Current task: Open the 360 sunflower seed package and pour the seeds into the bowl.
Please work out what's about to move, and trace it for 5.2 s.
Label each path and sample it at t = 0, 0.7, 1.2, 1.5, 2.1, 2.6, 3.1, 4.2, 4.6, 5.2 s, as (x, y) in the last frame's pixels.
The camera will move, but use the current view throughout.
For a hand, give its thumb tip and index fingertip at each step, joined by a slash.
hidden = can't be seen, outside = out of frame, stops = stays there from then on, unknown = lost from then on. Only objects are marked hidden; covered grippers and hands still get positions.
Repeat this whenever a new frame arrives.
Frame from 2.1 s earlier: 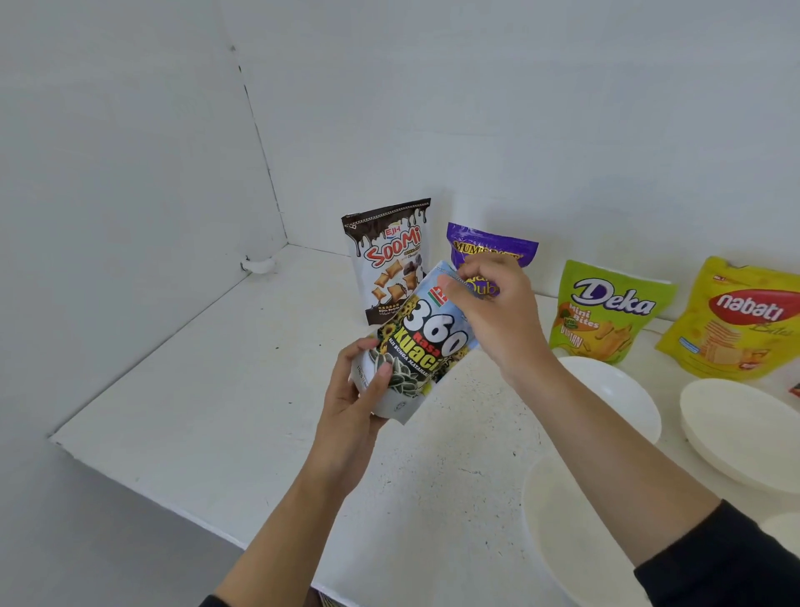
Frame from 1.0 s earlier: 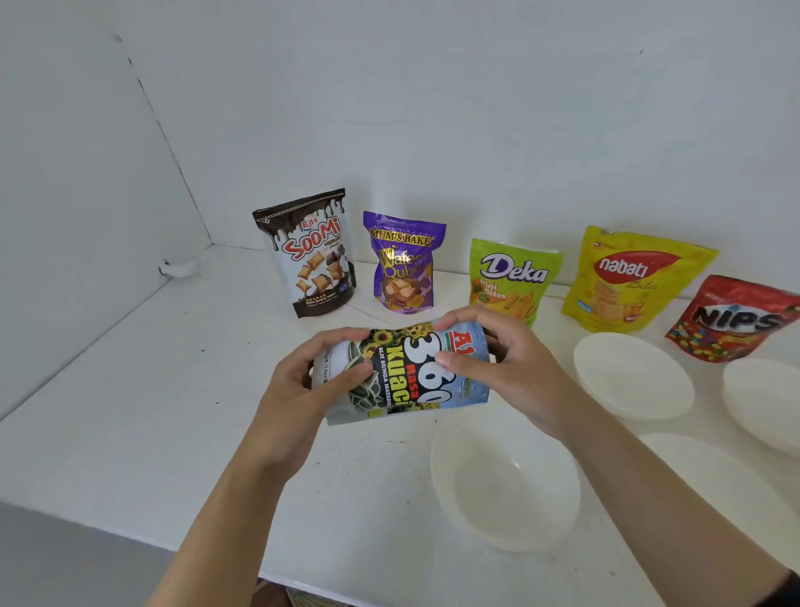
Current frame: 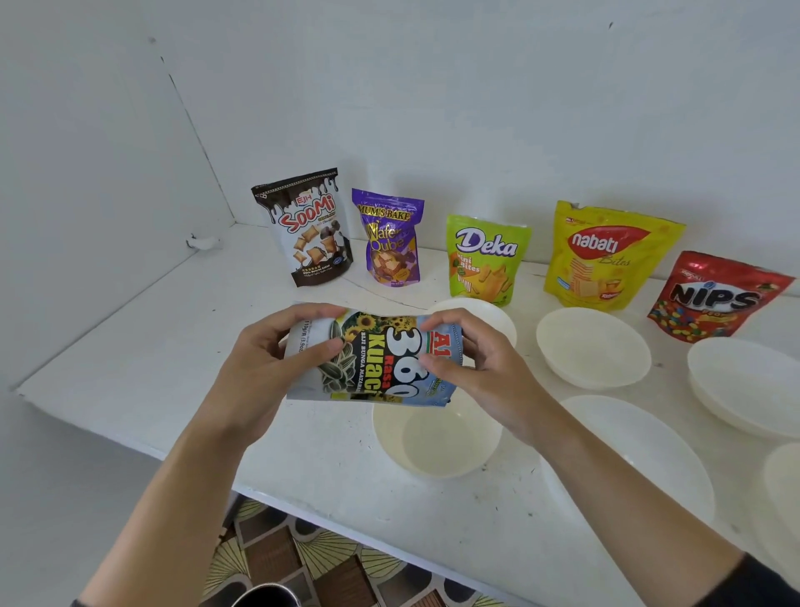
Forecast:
360 Kuaci sunflower seed package: (374, 358) (367, 355) (367, 347) (372, 355) (372, 347) (375, 345) (380, 344) (378, 344) (377, 336) (383, 336)
left hand: (334, 345)/(339, 320) (331, 334)/(339, 309) (340, 319)/(347, 295) (350, 325)/(358, 302) (347, 315)/(354, 293) (351, 314)/(357, 288) (355, 314)/(361, 286) (342, 317)/(346, 293) (360, 305)/(361, 280) (371, 304)/(372, 281)
right hand: (425, 353)/(425, 331) (405, 370)/(409, 338) (403, 368)/(413, 344) (404, 381)/(417, 358) (406, 371)/(420, 352) (411, 365)/(426, 351) (408, 367)/(427, 354) (429, 339)/(433, 338) (427, 364)/(430, 356) (426, 359)/(440, 353)

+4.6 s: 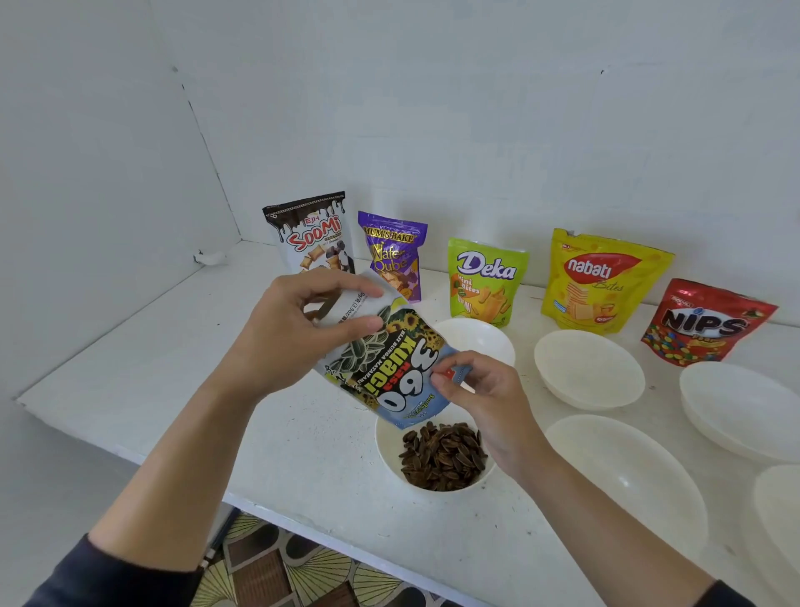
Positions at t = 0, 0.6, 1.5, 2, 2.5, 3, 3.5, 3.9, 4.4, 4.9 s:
360 Kuaci sunflower seed package: (385, 352) (391, 351) (400, 367) (416, 365) (409, 331) (416, 350) (395, 334) (425, 349) (423, 392) (241, 420)
left hand: (371, 322)/(372, 298) (381, 320)/(383, 299) (390, 339)/(402, 304) (419, 337)/(437, 312) (380, 331)/(386, 265) (401, 360)/(418, 347) (384, 353)/(382, 338) (374, 363)/(373, 341) (380, 372)/(382, 348) (216, 396)/(218, 369)
right hand: (431, 380)/(434, 372) (430, 375)/(443, 369) (429, 379)/(445, 383) (413, 385)/(429, 381) (434, 387)/(448, 383) (438, 392)/(440, 384) (429, 383)/(439, 365) (471, 374)/(473, 359) (457, 345)/(457, 344) (279, 352)/(279, 352)

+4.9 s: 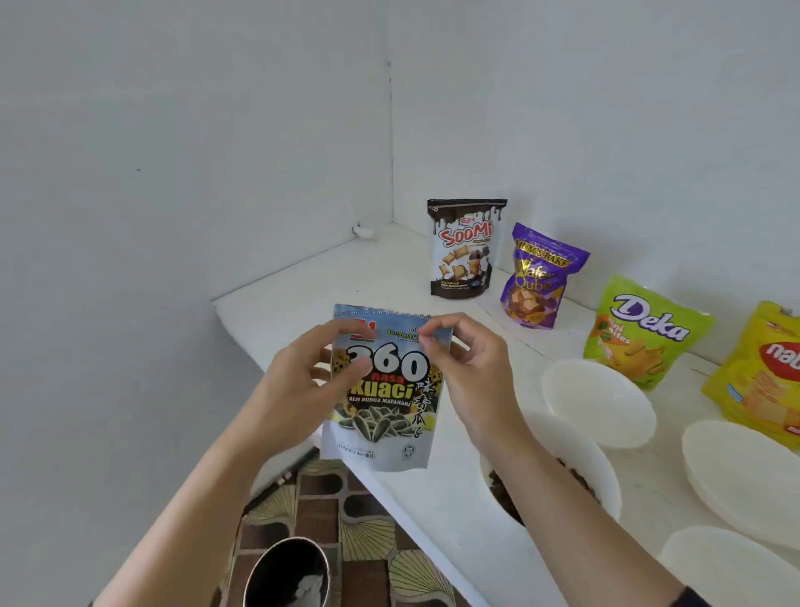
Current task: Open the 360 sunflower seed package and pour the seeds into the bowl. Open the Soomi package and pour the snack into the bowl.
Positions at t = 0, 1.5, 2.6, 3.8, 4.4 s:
360 Kuaci sunflower seed package: (385, 387) (252, 586) hidden hidden hidden
brown and white Soomi snack package: (464, 248) (464, 248) (464, 248) (464, 248) (433, 232)
left hand: (365, 358)/(374, 336) (243, 565)/(250, 565) (336, 299)/(337, 307) (456, 193)/(457, 192) (428, 191)/(430, 193)
right hand: (423, 338)/(424, 338) (272, 552)/(267, 542) (365, 281)/(365, 280) (477, 187)/(478, 182) (458, 196)/(455, 194)

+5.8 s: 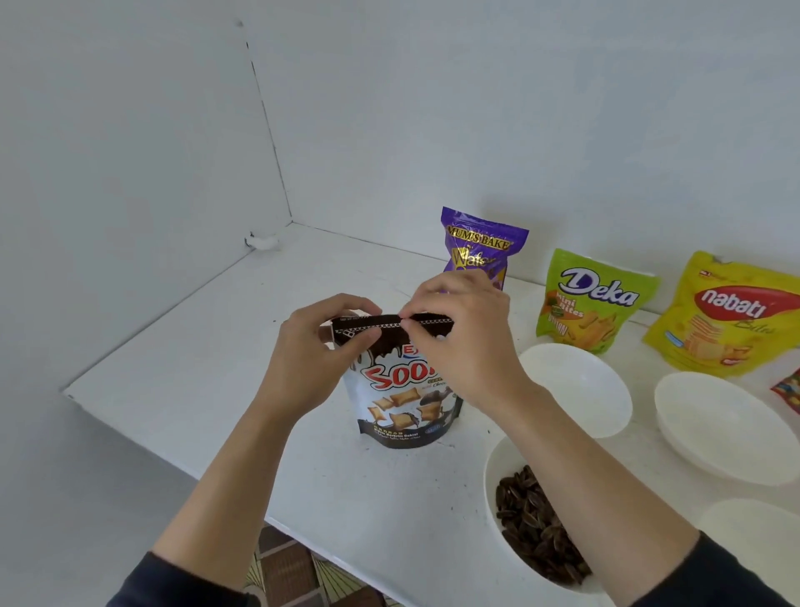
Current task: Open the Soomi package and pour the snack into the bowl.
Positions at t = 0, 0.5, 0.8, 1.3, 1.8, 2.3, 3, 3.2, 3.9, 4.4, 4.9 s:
brown and white Soomi snack package: (402, 382) (392, 382) (391, 380) (390, 379) (394, 387) (401, 387) (401, 395) (395, 391) (413, 380) (412, 360) (415, 357)
left hand: (372, 326)/(376, 317) (371, 331)/(371, 319) (371, 327)/(370, 318) (373, 330)/(366, 320) (362, 313)/(366, 327) (381, 342)/(389, 346) (389, 338)/(392, 345) (366, 336)/(377, 339) (414, 318)/(421, 315) (411, 284)/(431, 294) (377, 278)/(394, 286)
right hand: (405, 315)/(402, 312) (384, 326)/(382, 315) (383, 322)/(377, 313) (379, 321)/(375, 319) (381, 316)/(381, 319) (396, 335)/(397, 335) (393, 347)/(394, 342) (393, 344)/(395, 343) (426, 326)/(429, 312) (421, 316)/(422, 312) (438, 305)/(446, 311)

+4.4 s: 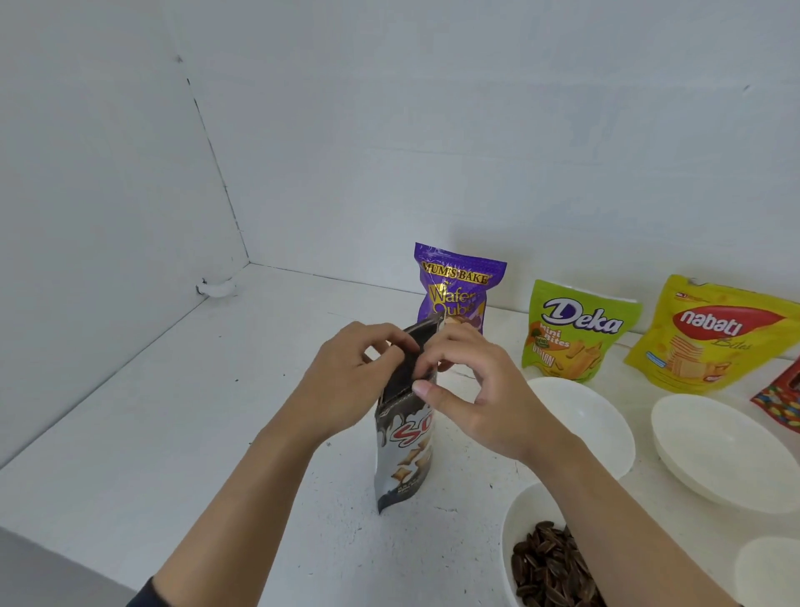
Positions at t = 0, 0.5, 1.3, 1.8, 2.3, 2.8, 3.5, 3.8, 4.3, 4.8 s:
brown and white Soomi snack package: (406, 426) (408, 419) (432, 367) (464, 337) (501, 370) (514, 355) (540, 352) (535, 354) (530, 348) (539, 331)
left hand: (399, 342)/(423, 351) (358, 336)/(378, 342) (395, 331)/(385, 310) (411, 359)/(392, 326) (416, 352)/(420, 328) (419, 321)/(432, 299) (451, 296)/(474, 278) (462, 293)/(485, 276) (456, 286)/(476, 269) (494, 258)/(507, 235)
right hand: (415, 380)/(416, 375) (432, 364)/(440, 367) (451, 278)/(445, 284) (528, 247)/(512, 250) (591, 294)/(575, 305) (615, 321)/(625, 289) (608, 349)/(621, 330) (593, 359)/(615, 345) (592, 345)/(608, 332) (592, 345)/(614, 335)

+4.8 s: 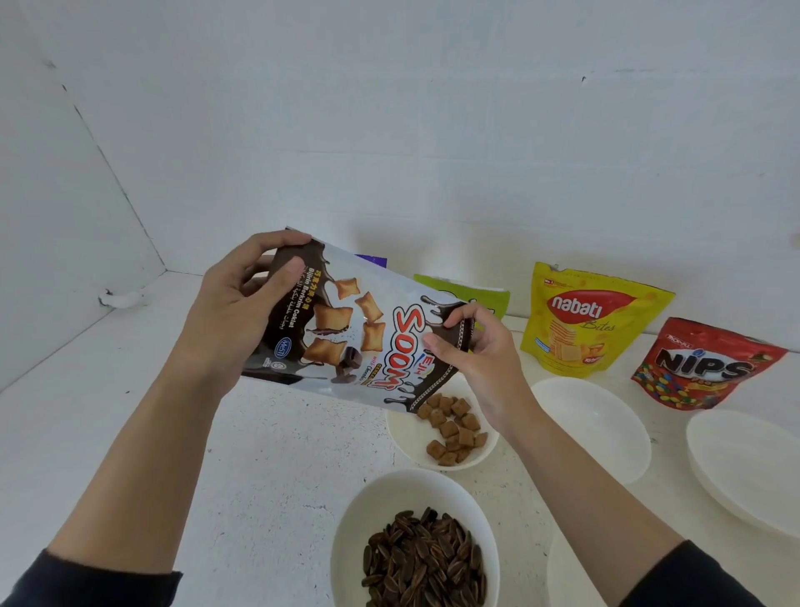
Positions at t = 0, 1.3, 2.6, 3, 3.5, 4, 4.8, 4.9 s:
brown and white Soomi snack package: (358, 327) (364, 317) (388, 317) (390, 299) (387, 301) (380, 290) (362, 356) (343, 354)
left hand: (293, 258)/(304, 234) (346, 256)/(353, 212) (376, 305)/(382, 206) (367, 270)/(362, 189) (354, 262)/(354, 190) (318, 274)/(322, 258) (329, 432)/(284, 375) (309, 436)/(271, 376)
right hand: (425, 337)/(447, 326) (435, 340)/(462, 334) (447, 339)/(468, 329) (457, 321)/(476, 318) (458, 325)/(482, 324) (446, 316)/(498, 290) (414, 301)/(424, 294) (389, 289)/(403, 280)

